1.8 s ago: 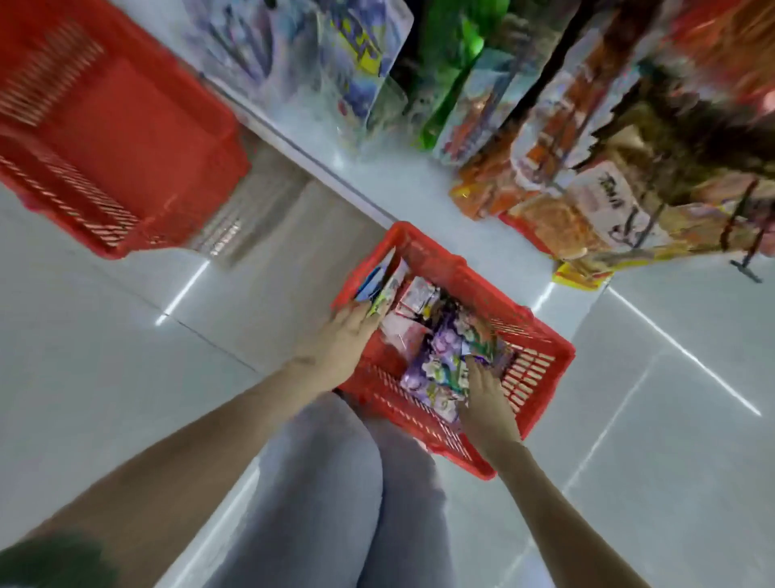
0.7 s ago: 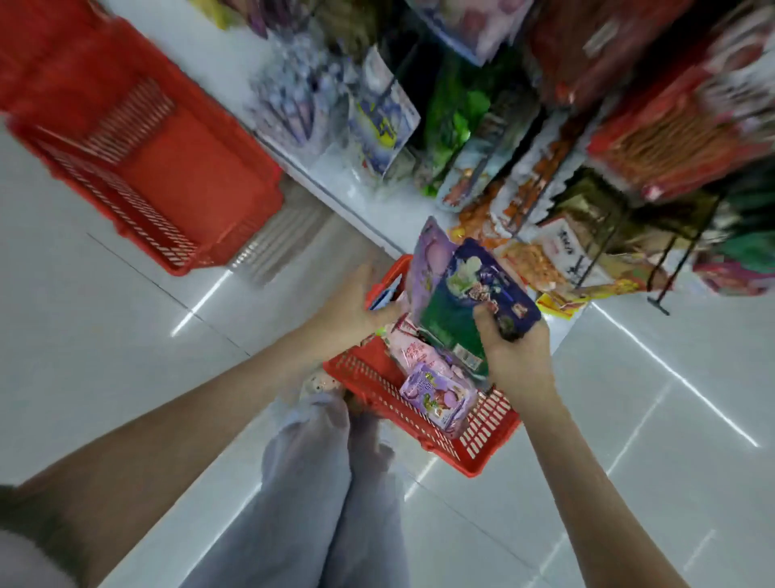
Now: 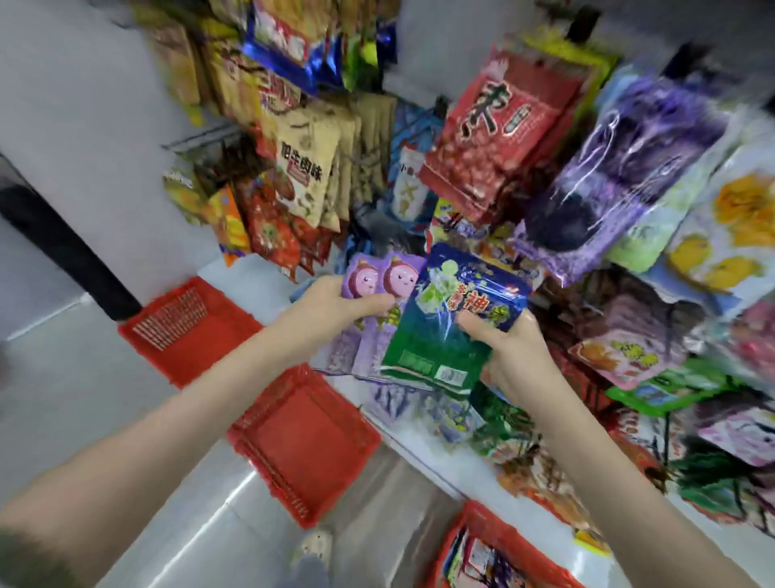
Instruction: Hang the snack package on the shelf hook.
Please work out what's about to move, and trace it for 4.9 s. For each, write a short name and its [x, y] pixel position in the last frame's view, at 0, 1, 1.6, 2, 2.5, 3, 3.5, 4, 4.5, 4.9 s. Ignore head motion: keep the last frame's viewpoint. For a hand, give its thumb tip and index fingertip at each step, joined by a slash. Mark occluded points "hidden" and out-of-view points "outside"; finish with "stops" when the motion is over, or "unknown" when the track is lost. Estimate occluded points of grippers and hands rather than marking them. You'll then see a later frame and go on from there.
blue and green snack packet: [454, 321] outside outside outside outside outside outside hidden hidden hidden
bunch of purple snack packets: [367, 313] outside outside outside outside outside outside outside outside outside
left hand: [391, 301]/[393, 299] outside outside outside outside outside outside outside outside outside

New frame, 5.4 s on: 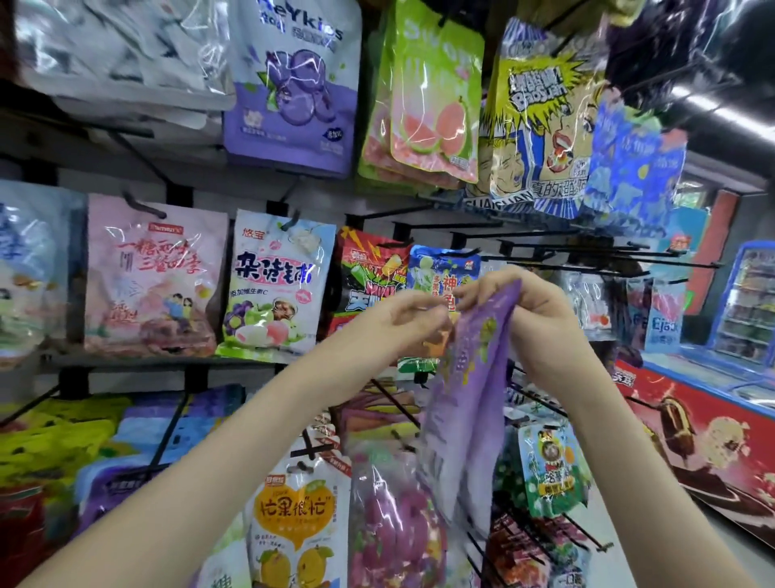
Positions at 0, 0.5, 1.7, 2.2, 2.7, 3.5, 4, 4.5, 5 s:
bunch of purple snack packets: [470, 394] [463, 310] [450, 304] stops
left hand: [452, 305]/[452, 304] [440, 298]/[427, 254] [324, 552]/[307, 486] unknown
right hand: [470, 313]/[475, 306] [479, 249]/[477, 246] [385, 508]/[376, 453] outside outside outside outside outside outside

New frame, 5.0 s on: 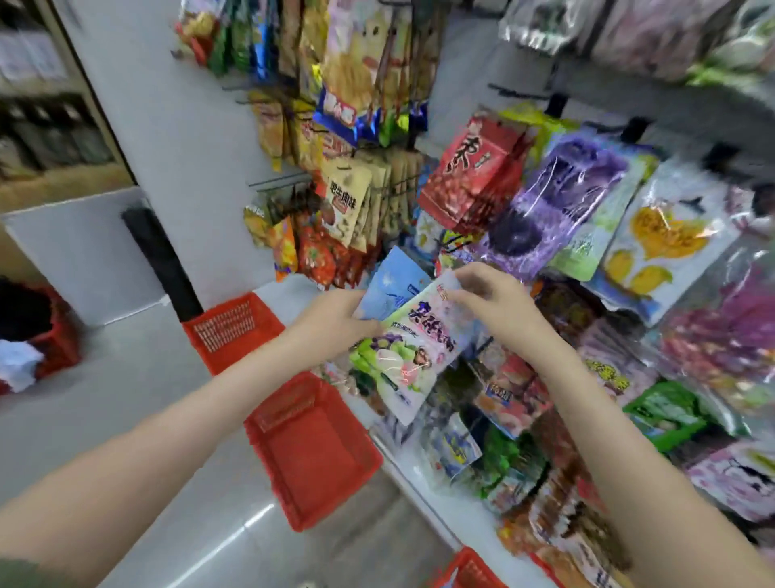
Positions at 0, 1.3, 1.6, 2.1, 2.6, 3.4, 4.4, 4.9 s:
white and green candy packet: [415, 346] outside outside outside outside stops
pair of light blue candy packets: [390, 297] [629, 15] [623, 24] [616, 2] outside outside outside outside
left hand: [386, 321]/[360, 328] outside outside outside outside outside outside outside
right hand: [447, 293]/[448, 284] outside outside outside outside outside outside outside

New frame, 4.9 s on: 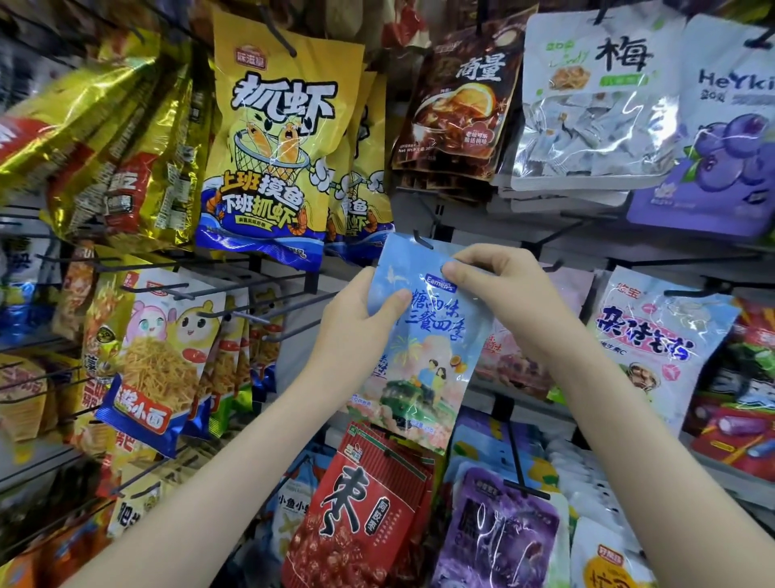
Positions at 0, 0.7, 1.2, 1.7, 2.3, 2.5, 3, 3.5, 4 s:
pair of light blue candy packets: [420, 342] [410, 297] [417, 297] [423, 300] [420, 340] stops
left hand: [405, 285]/[412, 279] [396, 252]/[389, 213] [427, 288]/[409, 243] [418, 287]/[415, 256] outside/[440, 532] outside outside outside outside
right hand: [442, 266]/[440, 279] [413, 220]/[412, 217] [446, 251]/[449, 237] [434, 292]/[440, 268] outside/[447, 552] outside outside unknown

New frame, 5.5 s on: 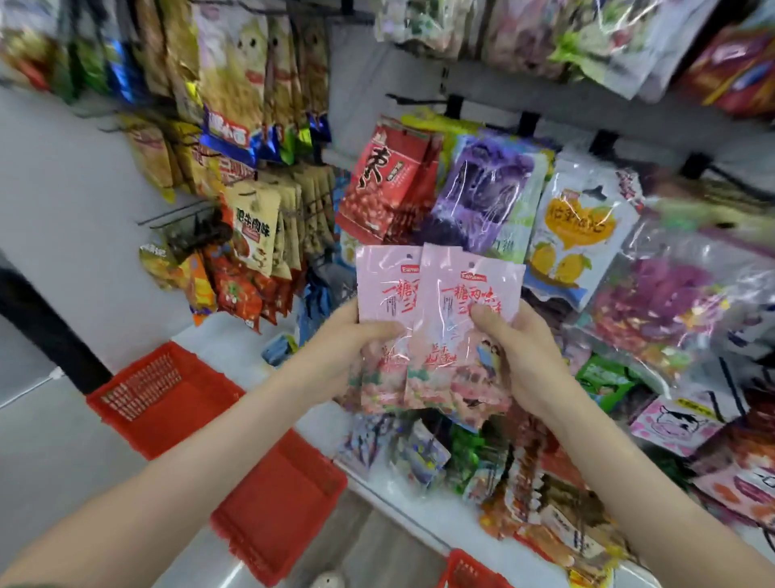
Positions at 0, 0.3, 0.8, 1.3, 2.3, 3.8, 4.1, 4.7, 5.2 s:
pink candy packet: [466, 330] [433, 220] outside outside outside hidden hidden hidden hidden
pink candy packet: [390, 327] [344, 197] outside outside [457, 41] outside outside outside outside
left hand: [401, 328]/[405, 308] [354, 167]/[365, 165] outside outside outside outside outside outside [549, 5]/outside
right hand: [473, 306]/[471, 290] [430, 186]/[446, 183] outside outside outside outside outside outside outside

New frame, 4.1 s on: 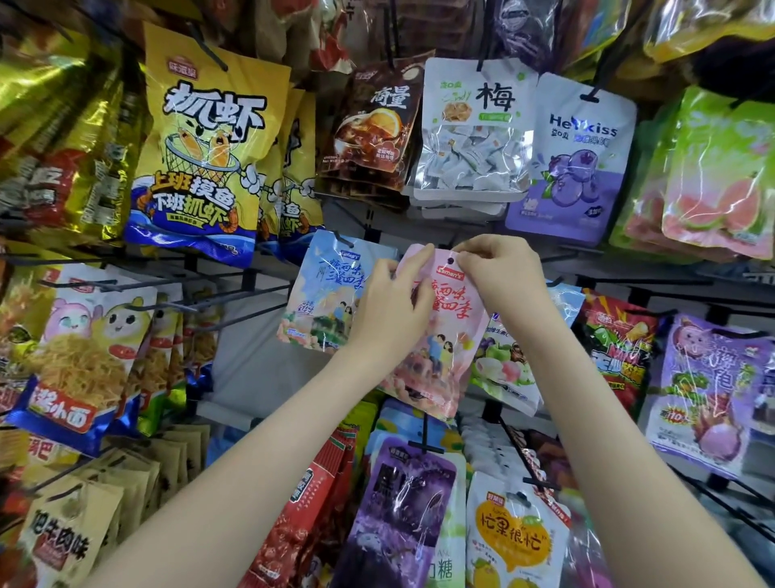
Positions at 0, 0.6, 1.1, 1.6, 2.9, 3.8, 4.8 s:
pink candy packet: [436, 332] [439, 329] [431, 316] stops
left hand: [426, 275]/[431, 239] [424, 275]/[425, 236] [441, 334]/[442, 286] [453, 372]/[450, 334] outside outside outside
right hand: [467, 248]/[452, 248] [460, 250]/[447, 249] [474, 304]/[480, 284] [493, 379]/[485, 346] outside outside outside

